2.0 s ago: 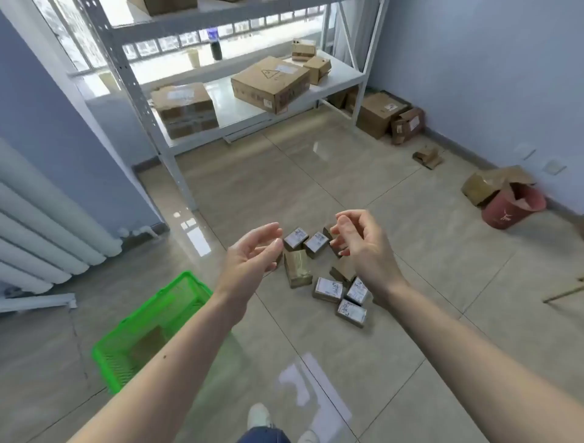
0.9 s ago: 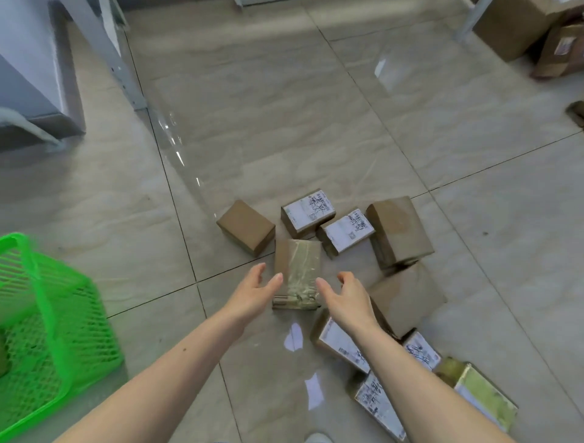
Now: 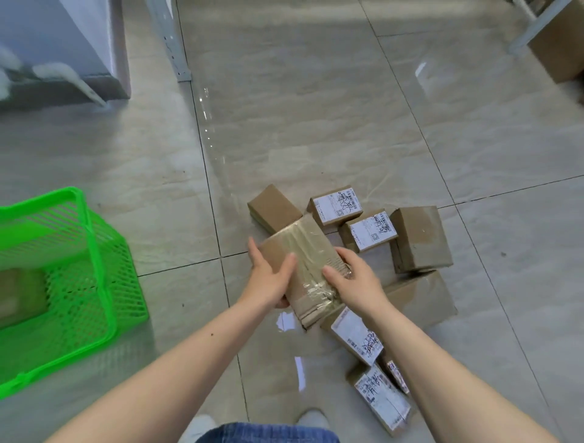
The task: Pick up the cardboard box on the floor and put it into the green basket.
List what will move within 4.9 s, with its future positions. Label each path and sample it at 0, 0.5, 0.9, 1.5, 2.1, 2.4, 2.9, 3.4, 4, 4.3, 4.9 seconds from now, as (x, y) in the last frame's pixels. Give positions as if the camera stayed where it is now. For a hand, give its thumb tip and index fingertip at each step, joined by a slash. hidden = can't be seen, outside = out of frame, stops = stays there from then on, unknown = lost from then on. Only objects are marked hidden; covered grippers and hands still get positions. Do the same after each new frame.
cardboard box wrapped in shiny tape: (306, 269) (77, 257) outside (15, 279) (55, 272) (45, 276) (54, 269) stops
left hand: (294, 252)/(253, 234) (17, 270)/outside outside outside (23, 303)/(11, 302) (14, 302)/(3, 298) outside (137, 368)/(149, 318) (547, 321)/(483, 292) (462, 305)/(424, 281) (404, 303)/(384, 290)
right hand: (323, 267)/(327, 251) (114, 284)/(188, 200) outside (41, 293)/(69, 269) (90, 277)/(102, 262) (76, 280)/(101, 262) outside/(41, 283) outside/(376, 419) outside (517, 331)/(532, 328) (436, 301)/(444, 298)

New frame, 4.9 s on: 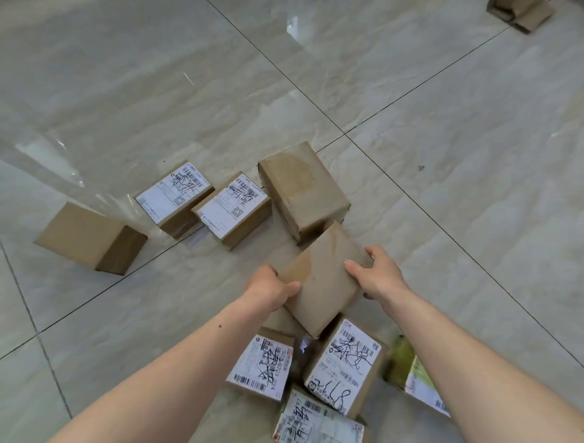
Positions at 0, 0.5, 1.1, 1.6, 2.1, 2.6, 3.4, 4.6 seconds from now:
plain brown cardboard box: (324, 278) (308, 216) hidden hidden hidden hidden outside outside
left hand: (302, 283)/(278, 276) (185, 203)/(184, 207) unknown
right hand: (343, 260)/(359, 251) (387, 165)/(425, 162) unknown

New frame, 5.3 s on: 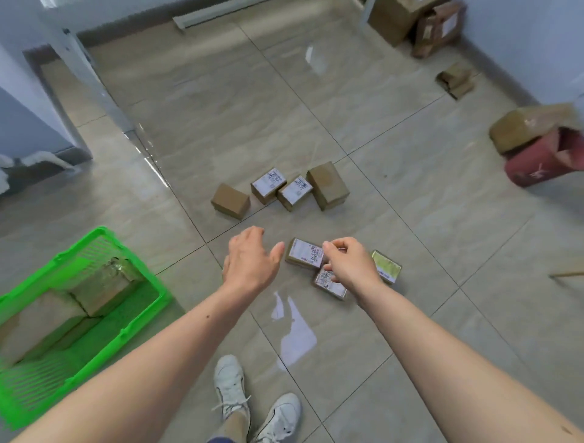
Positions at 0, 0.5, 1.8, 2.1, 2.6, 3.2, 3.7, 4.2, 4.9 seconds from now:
cardboard box with a dark patch: (327, 185) (327, 185) (329, 152) (301, 122) (170, 146) (24, 300) (69, 289) (90, 279) (78, 282)
left hand: (280, 241)/(260, 230) (335, 181)/(318, 176) (336, 168)/(321, 166) (323, 140)/(264, 127) (177, 162)/(123, 157) (6, 331)/outside (46, 316)/(32, 325) (72, 299)/(60, 309) (54, 301)/(35, 299)
right hand: (323, 241)/(324, 247) (365, 184)/(379, 186) (343, 156)/(352, 155) (319, 128)/(334, 119) (206, 152)/(212, 137) (34, 289)/(31, 261) (67, 299)/(86, 269) (102, 283)/(105, 263) (88, 275)/(104, 254)

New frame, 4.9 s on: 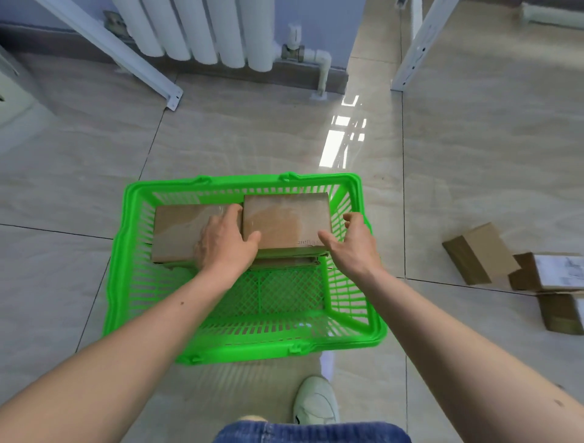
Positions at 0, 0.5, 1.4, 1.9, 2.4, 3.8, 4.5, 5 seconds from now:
small box with red-logo shipping label: (566, 427) (566, 427) (566, 427) (566, 427) (566, 427) outside hidden (516, 352)
left hand: (259, 230)/(240, 209) (374, 166)/(311, 122) unknown
right hand: (319, 230)/(345, 215) (553, 224)/(569, 209) unknown

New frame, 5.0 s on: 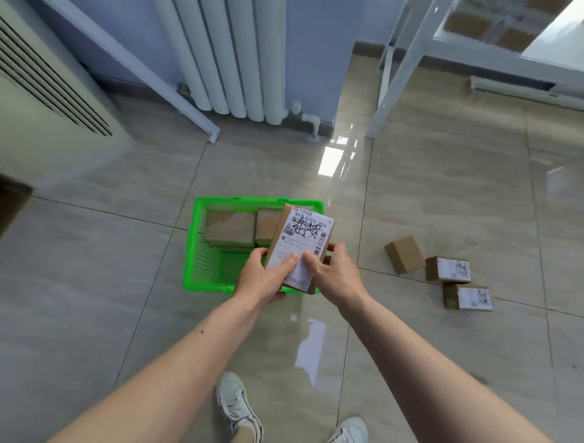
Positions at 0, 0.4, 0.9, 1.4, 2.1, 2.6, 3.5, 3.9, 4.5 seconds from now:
small box with red-logo shipping label: (300, 248) (232, 254) (227, 263) (232, 264) (232, 266) (229, 265) stops
left hand: (297, 253)/(278, 251) (224, 257)/(220, 264) (223, 257)/(213, 254) (229, 260)/(227, 259) (228, 261)/(222, 260) (222, 260)/(213, 265) (350, 280)/(331, 298) (497, 327)/(470, 338) (568, 299)/(540, 299)
right hand: (304, 250)/(319, 247) (231, 254)/(245, 246) (226, 264)/(234, 259) (232, 265)/(234, 264) (231, 266)/(232, 264) (237, 261)/(246, 268) (379, 307)/(381, 309) (522, 371)/(518, 376) outside

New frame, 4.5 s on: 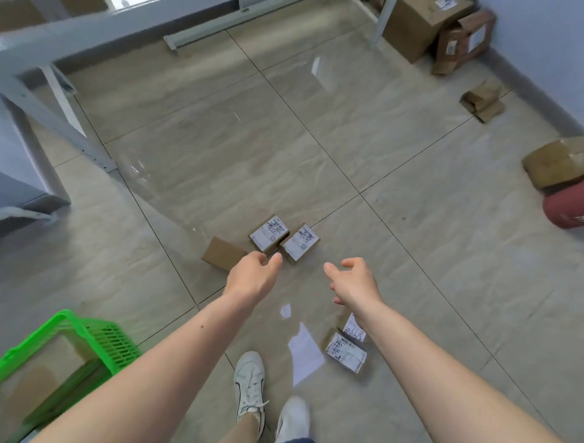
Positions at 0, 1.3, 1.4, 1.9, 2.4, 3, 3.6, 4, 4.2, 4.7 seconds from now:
small box with white barcode label: (299, 243) (306, 244) (306, 244) (284, 230) (202, 250) (42, 439) outside outside outside (61, 438)
left hand: (276, 251)/(270, 261) (298, 236)/(298, 232) (300, 238)/(301, 234) (272, 222)/(267, 209) (188, 244)/(175, 221) outside outside outside outside outside/(31, 433)
right hand: (326, 261)/(340, 261) (312, 241)/(314, 242) (313, 241)/(317, 240) (292, 222)/(297, 224) (215, 236)/(222, 240) (47, 429)/(71, 401) outside outside outside (67, 429)/(71, 426)

